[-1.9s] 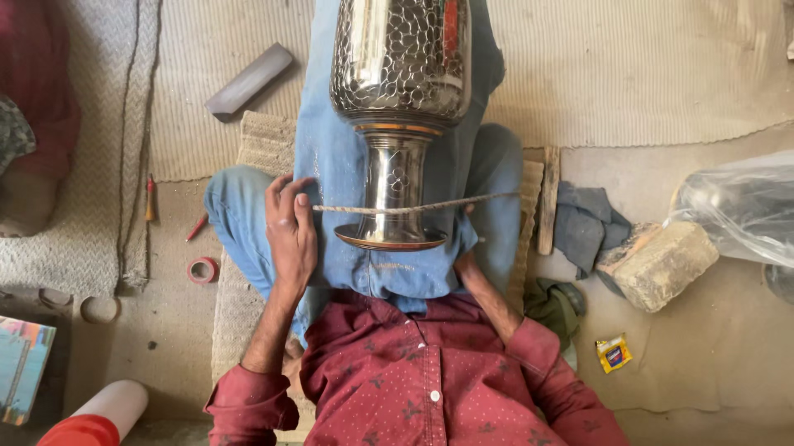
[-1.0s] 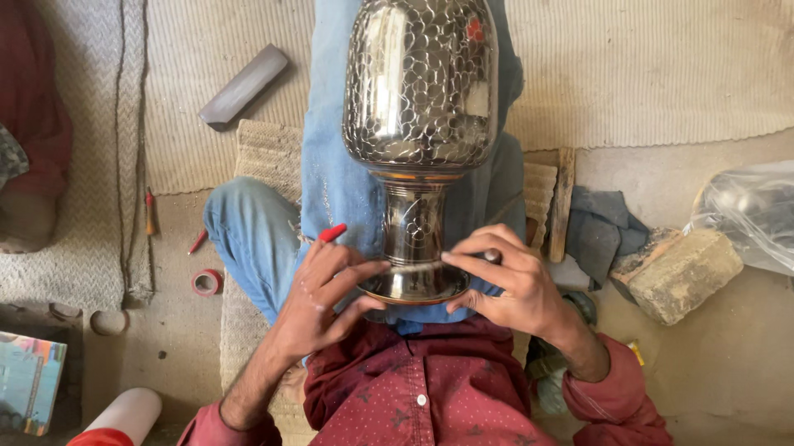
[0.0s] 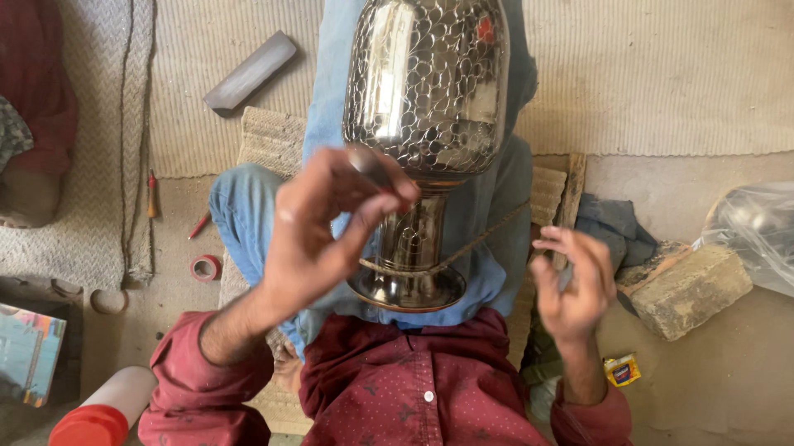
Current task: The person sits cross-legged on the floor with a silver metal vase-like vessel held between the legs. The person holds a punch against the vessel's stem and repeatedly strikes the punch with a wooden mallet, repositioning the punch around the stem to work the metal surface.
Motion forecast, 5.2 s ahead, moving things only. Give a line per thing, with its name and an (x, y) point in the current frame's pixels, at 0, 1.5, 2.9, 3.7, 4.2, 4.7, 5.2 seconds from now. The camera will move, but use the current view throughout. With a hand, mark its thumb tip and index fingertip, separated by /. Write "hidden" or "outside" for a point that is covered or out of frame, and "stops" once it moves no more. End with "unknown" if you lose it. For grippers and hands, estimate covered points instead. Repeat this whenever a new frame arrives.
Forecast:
metal punch with red tape: (378, 180) (473, 190) (468, 188) (427, 178) (499, 194) (509, 246) (473, 195)
dark wooden mallet stick: hidden (656, 226) (549, 178) (547, 138) (640, 175) (573, 269) (635, 233)
left hand: (399, 203)/(397, 178) (426, 203)/(491, 168) (430, 198)/(483, 155) (429, 194)/(426, 147) (436, 216)/(509, 170) (447, 234)/(526, 223) (428, 211)/(486, 163)
right hand: (537, 261)/(561, 232) (555, 288)/(605, 240) (592, 239)/(643, 189) (618, 214)/(598, 129) (594, 257)/(638, 201) (564, 285)/(604, 279) (571, 268)/(626, 244)

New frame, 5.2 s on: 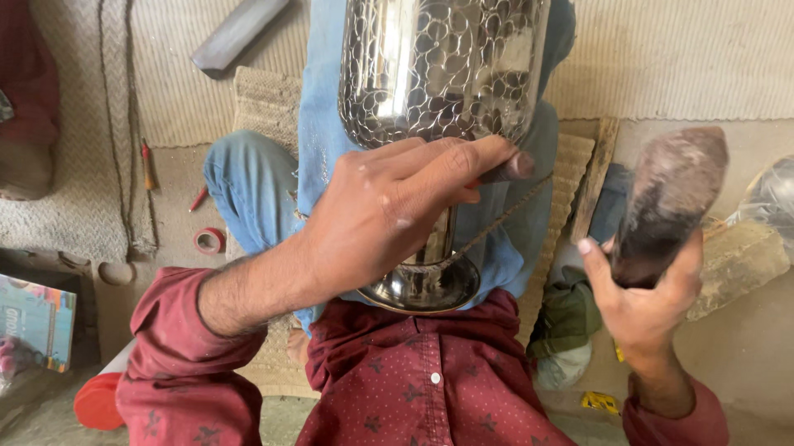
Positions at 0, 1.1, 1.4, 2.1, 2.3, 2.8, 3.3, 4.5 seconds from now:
metal punch with red tape: (490, 176) (418, 173) (409, 175) (463, 175) (500, 179) (528, 203) (534, 234) (501, 180)
dark wooden mallet stick: (664, 208) (585, 114) (564, 114) (621, 154) (622, 165) (741, 203) (760, 312) outside
left hand: (439, 191)/(507, 142) (435, 181)/(407, 132) (433, 188)/(392, 161) (462, 185)/(479, 124) (448, 201)/(515, 144) (462, 216)/(548, 170) (471, 224)/(566, 214) (464, 198)/(510, 147)
right hand: (589, 243)/(652, 221) (692, 164)/(672, 80) (701, 161)/(618, 118) (693, 228)/(713, 109) (681, 239)/(742, 152) (637, 261)/(726, 211) (650, 296)/(791, 291) (763, 258)/(788, 264)

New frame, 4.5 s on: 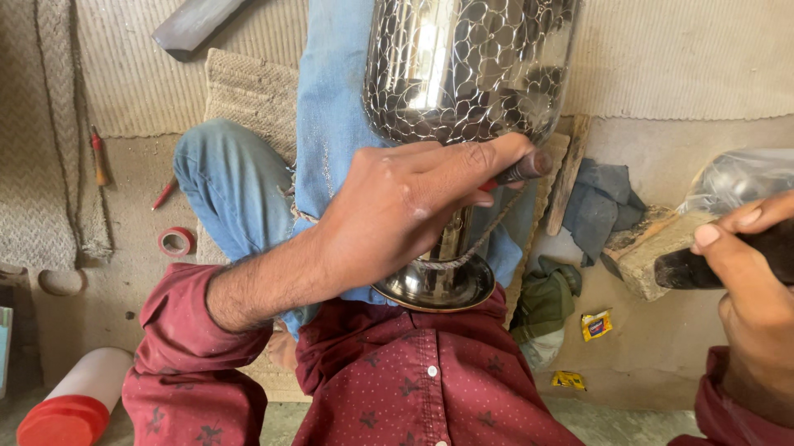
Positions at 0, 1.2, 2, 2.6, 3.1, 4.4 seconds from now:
metal punch with red tape: (502, 177) (431, 173) (450, 181) (511, 202) (521, 218) (473, 179)
dark wooden mallet stick: (763, 258) (558, 106) (615, 121) (760, 147) (717, 205) (749, 78)
left hand: (462, 195)/(517, 145) (447, 189)/(415, 144) (456, 197)/(444, 150) (467, 214)/(531, 167) (462, 227)/(555, 192) (468, 193)/(477, 134)
right hand: (712, 244)/(732, 248) (718, 147)/(602, 65) (719, 197)/(672, 108) (675, 248)/(690, 240) (634, 263)/(707, 216) (696, 207)/(750, 100)

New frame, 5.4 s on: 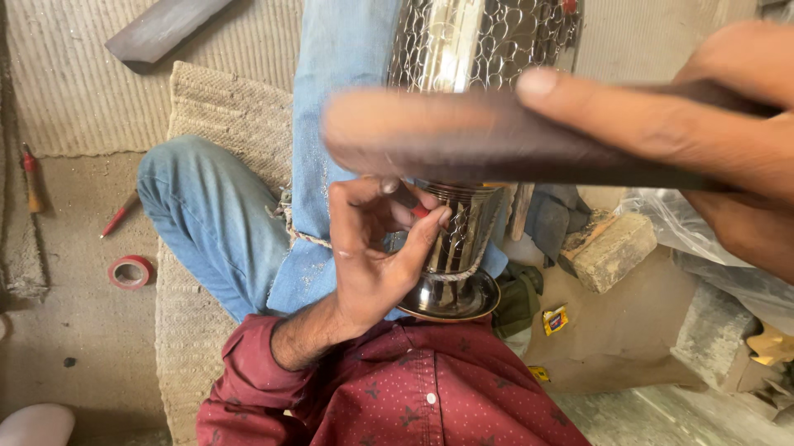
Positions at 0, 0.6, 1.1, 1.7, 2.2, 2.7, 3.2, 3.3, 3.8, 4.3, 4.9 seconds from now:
metal punch with red tape: (421, 211) (438, 199) (463, 203) (489, 224) (510, 268) (539, 272) (508, 244) (506, 254) (500, 265) (500, 254) (432, 192)
dark wooden mallet stick: (527, 139) (565, 152) (725, 101) (609, 212) (701, 315) (669, 336) (613, 238) (623, 299) (564, 298) (590, 277) (643, 214)
left hand: (442, 213)/(396, 192) (449, 210)/(431, 167) (459, 226)/(469, 168) (478, 239)/(515, 198) (481, 271)/(547, 258) (489, 255)/(574, 255) (482, 266)/(567, 238) (481, 269)/(565, 254) (475, 271)/(560, 273) (457, 251)/(547, 243) (449, 207)/(444, 143)
right hand: (641, 148)/(553, 96) (660, 187)/(613, 98) (670, 201)/(674, 161) (641, 265)/(651, 248) (630, 283)/(661, 286) (551, 305)/(650, 298) (531, 296)/(574, 261) (544, 315)/(623, 292) (561, 299)/(593, 321) (563, 293)/(622, 296) (567, 257)/(655, 219)

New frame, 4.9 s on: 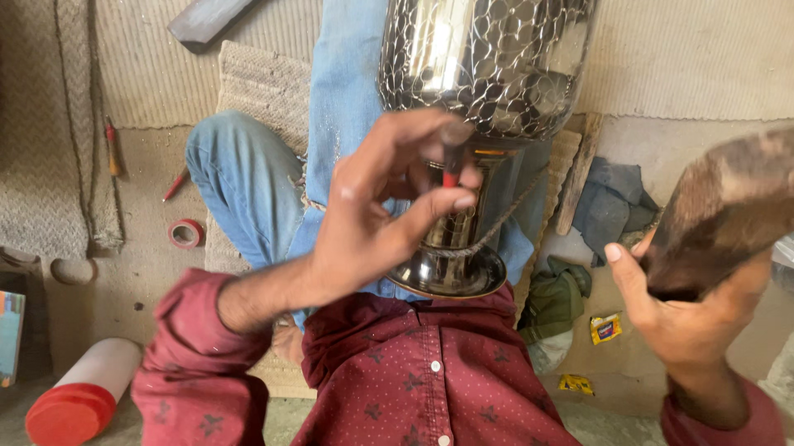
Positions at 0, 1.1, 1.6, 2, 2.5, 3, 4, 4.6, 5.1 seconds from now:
metal punch with red tape: (450, 171) (453, 190) (477, 203) (504, 239) (499, 247) (508, 252) (473, 209) (415, 198) (476, 204)
dark wooden mallet stick: (720, 213) (595, 138) (678, 144) (606, 255) (577, 278) (652, 326) (575, 221) (540, 150) (661, 206)
left hand: (470, 189)/(464, 118) (459, 208)/(455, 148) (462, 219)/(496, 164) (470, 248)/(548, 212) (479, 261)/(564, 242) (466, 255)/(560, 247) (465, 217)/(507, 173) (430, 207)/(420, 163) (449, 222)/(502, 173)
right hand: (619, 258)/(734, 220) (669, 213)/(675, 104) (639, 241)/(671, 196) (609, 274)/(630, 249) (552, 295)/(615, 275) (582, 288)/(682, 294) (578, 266)/(630, 224) (623, 240)/(629, 161) (600, 249)/(618, 245)

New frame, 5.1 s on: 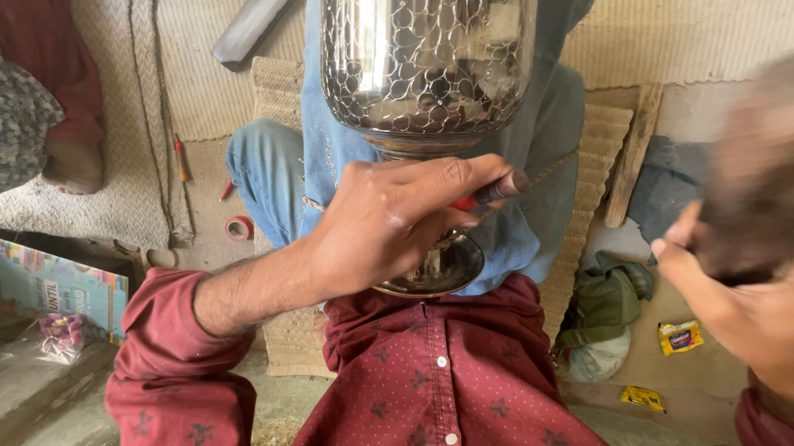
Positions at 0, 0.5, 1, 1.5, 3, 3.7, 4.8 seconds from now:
metal punch with red tape: (478, 198) (495, 219) (510, 241) (515, 248) (628, 154) (625, 182) (597, 195)
dark wooden mallet stick: (751, 192) (694, 191) (653, 261) (616, 283) outside outside outside
left hand: (456, 217)/(498, 165) (461, 236)/(532, 192) (481, 243)/(562, 228) (472, 240)/(570, 240) (552, 139)/(655, 113) (552, 162)/(647, 140) (526, 172)/(624, 155)
right hand: (665, 245)/(688, 240) (611, 255)/(675, 204) (589, 284)/(661, 257) (589, 283)/(641, 289) (747, 319)/outside (699, 272)/(787, 289) (780, 287)/outside

